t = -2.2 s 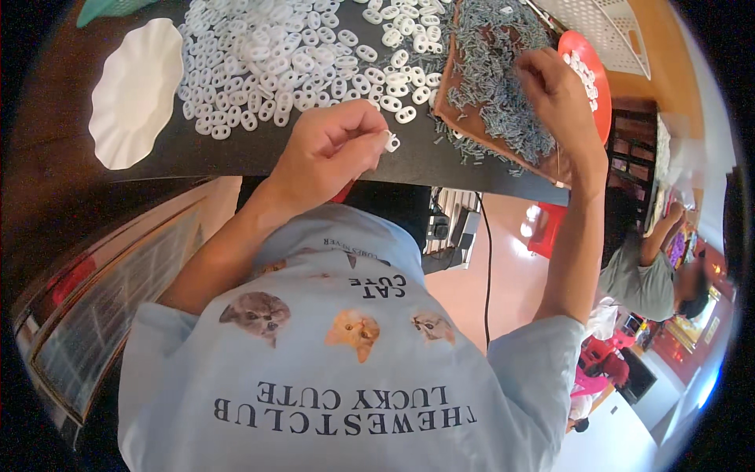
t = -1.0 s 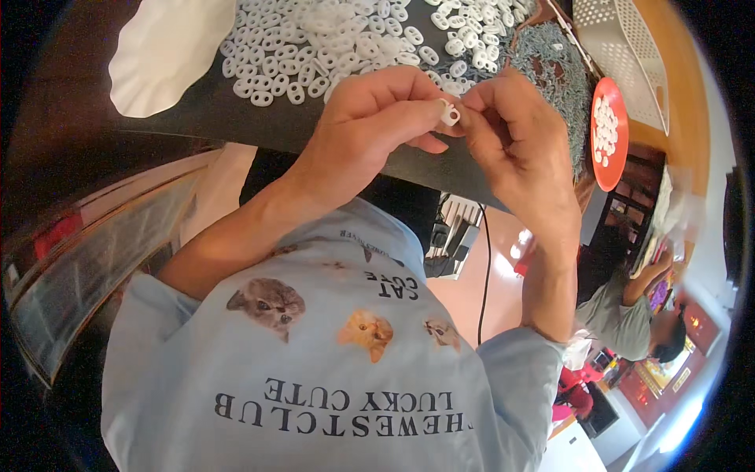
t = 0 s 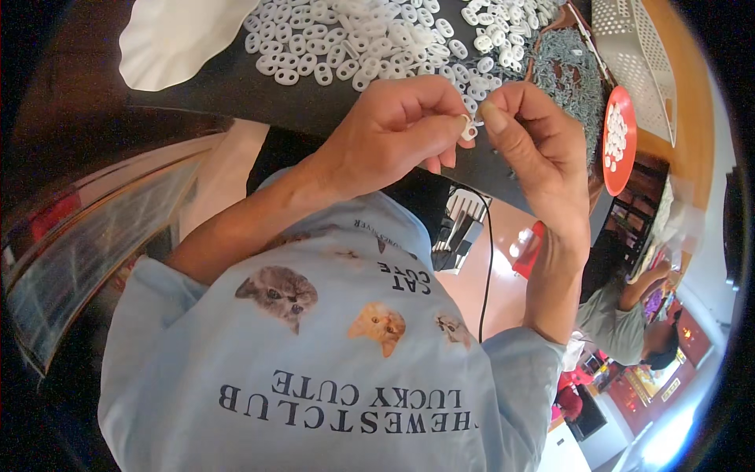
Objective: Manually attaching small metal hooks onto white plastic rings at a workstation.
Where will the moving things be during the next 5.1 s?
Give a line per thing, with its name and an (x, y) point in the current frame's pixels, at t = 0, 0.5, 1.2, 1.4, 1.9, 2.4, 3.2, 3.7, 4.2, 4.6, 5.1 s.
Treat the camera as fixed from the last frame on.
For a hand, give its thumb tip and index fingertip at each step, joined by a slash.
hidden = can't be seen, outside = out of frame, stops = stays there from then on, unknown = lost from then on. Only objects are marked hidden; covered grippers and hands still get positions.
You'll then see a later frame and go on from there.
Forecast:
small white plastic ring insert: (468, 129) (461, 124) (451, 120) (450, 124) (451, 129) (449, 129) (450, 130) (450, 125) (450, 119) stops
small gray hook pin: (479, 124) (468, 118) (462, 119) (461, 120) (457, 121) hidden hidden (456, 118) hidden hidden hidden
left hand: (460, 126)/(466, 138) (453, 122)/(452, 137) (446, 114)/(441, 130) (446, 118)/(442, 132) (447, 123)/(443, 137) (447, 121)/(440, 136) (444, 123)/(436, 139) (445, 118)/(435, 132) (441, 117)/(439, 131) stops
right hand: (489, 116)/(485, 118) (475, 114)/(473, 113) (461, 109)/(460, 117) (465, 110)/(462, 118) (470, 117)/(469, 128) (458, 120)/(463, 130) (459, 122)/(464, 133) (494, 27)/(495, 23) (482, 22)/(479, 7) (473, 30)/(477, 15) (467, 23)/(476, 15)

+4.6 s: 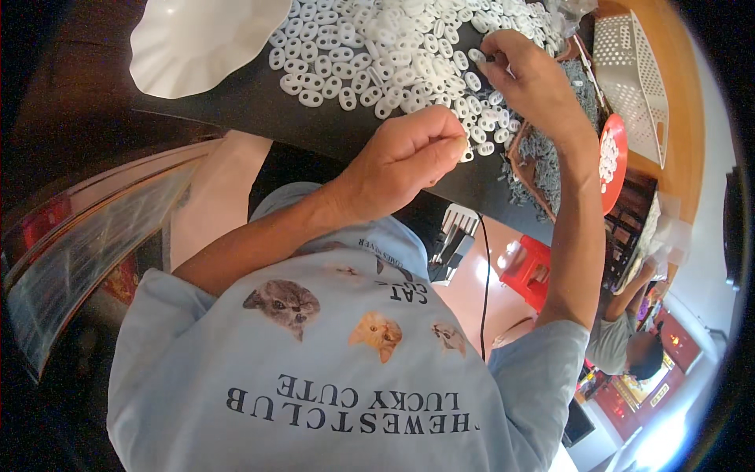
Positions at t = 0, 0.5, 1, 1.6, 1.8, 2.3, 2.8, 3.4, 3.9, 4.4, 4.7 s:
small white plastic ring insert: (467, 152) (468, 152) (469, 154) (468, 163) (468, 162) (468, 161) (472, 157) (472, 165) stops
white oval plastic ring shell: (488, 59) (476, 53) (497, 125) (486, 148) (487, 150) (480, 151) (480, 150) (479, 159) (476, 165) stops
right hand: (488, 62)/(492, 48) (482, 55)/(491, 47) (500, 121)/(501, 135) (493, 142)/(494, 153) (491, 143)/(493, 153) (483, 148)/(488, 157) (458, 167)/(482, 149) (467, 172)/(485, 150) (458, 175)/(480, 165) (461, 177)/(475, 153) (444, 173)/(480, 164)

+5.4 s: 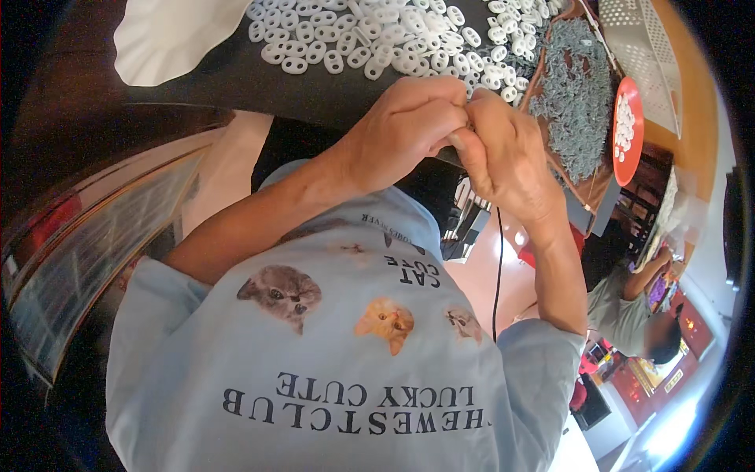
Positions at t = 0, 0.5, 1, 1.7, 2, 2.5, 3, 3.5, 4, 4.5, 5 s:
small white plastic ring insert: (471, 129) (471, 131) (472, 137) (478, 139) (602, 110) hidden hidden hidden hidden hidden hidden
white oval plastic ring shell: (475, 124) (475, 126) (477, 132) (481, 136) (602, 110) hidden hidden hidden hidden hidden hidden
small white plastic ring insert: hidden hidden hidden hidden hidden hidden hidden hidden (486, 94) (470, 116) (468, 122)
left hand: (457, 116)/(441, 139) (462, 115)/(449, 138) (470, 119)/(461, 141) (478, 125)/(464, 141) (470, 134)/(451, 145) (473, 140)/(453, 146) (473, 141)/(454, 147) (471, 142)/(449, 145) (462, 107)/(465, 118) (460, 120)/(457, 124) (459, 121)/(457, 126)
right hand: (451, 135)/(467, 118) (455, 151)/(481, 116) (464, 148)/(480, 118) (493, 140)/(495, 138) (610, 116)/(602, 118) (580, 57)/(582, 56) (525, 12)/outside (490, 10)/(491, 1) (499, 89)/(498, 93) (486, 117)/(495, 113) (487, 127)/(495, 118)

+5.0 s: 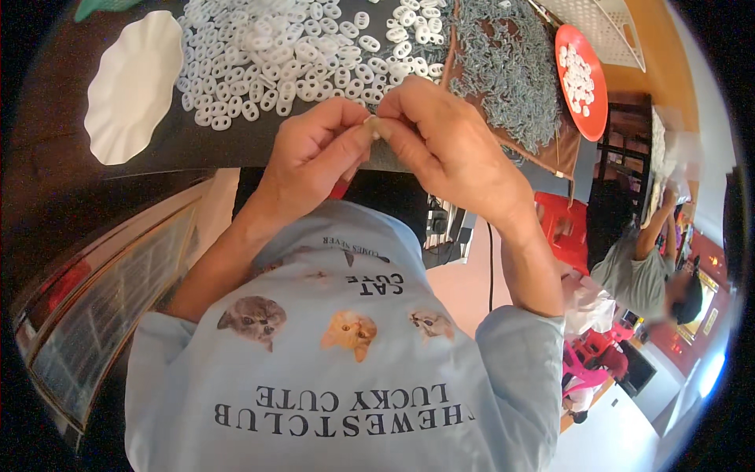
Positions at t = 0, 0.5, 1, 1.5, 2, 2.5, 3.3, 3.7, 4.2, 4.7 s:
small white plastic ring insert: (373, 127) (387, 125) (391, 130) (392, 131) (392, 127) (388, 119) (384, 111) (390, 123) stops
small gray hook pin: hidden hidden hidden hidden hidden (407, 115) (401, 103) (398, 106) (392, 111) (395, 119)
left hand: (366, 129)/(369, 135) (378, 132)/(380, 142) (377, 126)/(377, 146) (376, 132)/(379, 151) (378, 130)/(380, 145) (376, 119)/(397, 124) (368, 111)/(393, 113) (381, 121)/(398, 131) (379, 124)/(382, 142) (377, 126)/(377, 145)
right hand: (389, 127)/(396, 115) (417, 119)/(418, 110) (507, 65)/(503, 52) (486, 98)/(488, 92) (489, 103)/(492, 96) (425, 123)/(432, 116) (415, 111)/(415, 103) (407, 107)/(411, 109) (398, 108)/(402, 115) (399, 111)/(405, 118)

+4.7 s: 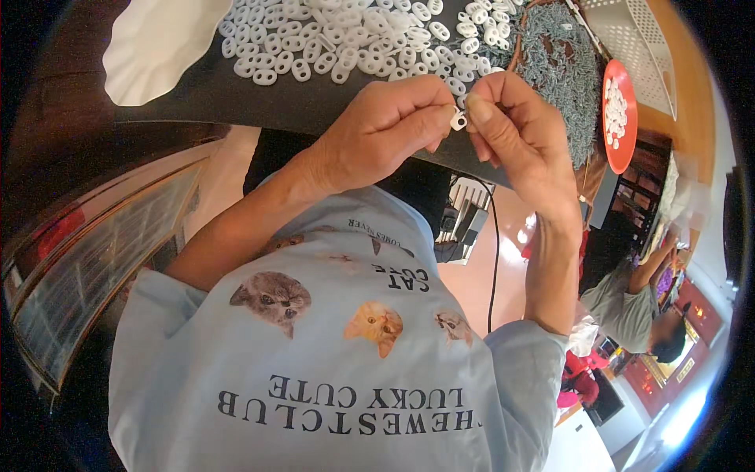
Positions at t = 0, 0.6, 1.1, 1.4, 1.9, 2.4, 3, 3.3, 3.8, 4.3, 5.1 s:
small white plastic ring insert: (458, 119) (452, 116) (446, 112) (448, 111) (447, 110) (451, 117) (452, 116) (452, 116) (452, 113) (451, 115) (443, 96)
left hand: (447, 116)/(438, 134) (444, 112)/(436, 131) (440, 103)/(431, 122) (442, 104)/(431, 126) (439, 101)/(432, 124) (443, 108)/(436, 128) (440, 109)/(436, 127) (439, 111)/(433, 129) (440, 108)/(435, 127) (439, 112)/(435, 128) (425, 93)/(445, 102)
right hand: (472, 106)/(472, 114) (462, 99)/(460, 114) (459, 98)/(456, 108) (464, 99)/(459, 112) (465, 91)/(462, 104) (458, 10)/outside outside outside (459, 5)/outside outside (455, 67)/(448, 60)

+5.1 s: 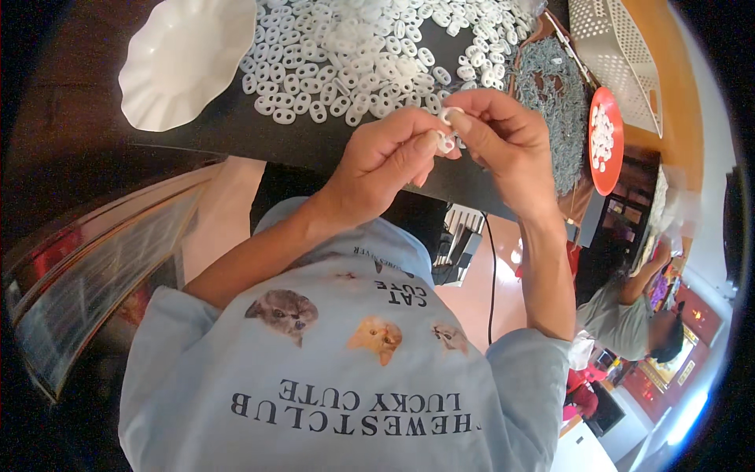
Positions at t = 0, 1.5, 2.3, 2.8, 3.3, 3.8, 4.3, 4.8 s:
small white plastic ring insert: (445, 143) (448, 166) (449, 162) (449, 155) (449, 164) stops
white oval plastic ring shell: (452, 114) (462, 148) (456, 150) (457, 146) (457, 159) stops
left hand: (430, 140)/(446, 147) (437, 162)/(434, 177) (440, 157)/(436, 175) (440, 153)/(436, 170) (446, 145)/(439, 170) (450, 153)/(443, 167) (448, 152)/(439, 171) (440, 154)/(426, 175)
right hand: (456, 115)/(450, 108) (469, 143)/(465, 147) (462, 143)/(459, 154) (447, 168)/(459, 150) (448, 174)/(458, 148) (455, 175)/(461, 146) (444, 174)/(460, 148) (433, 175)/(450, 161)

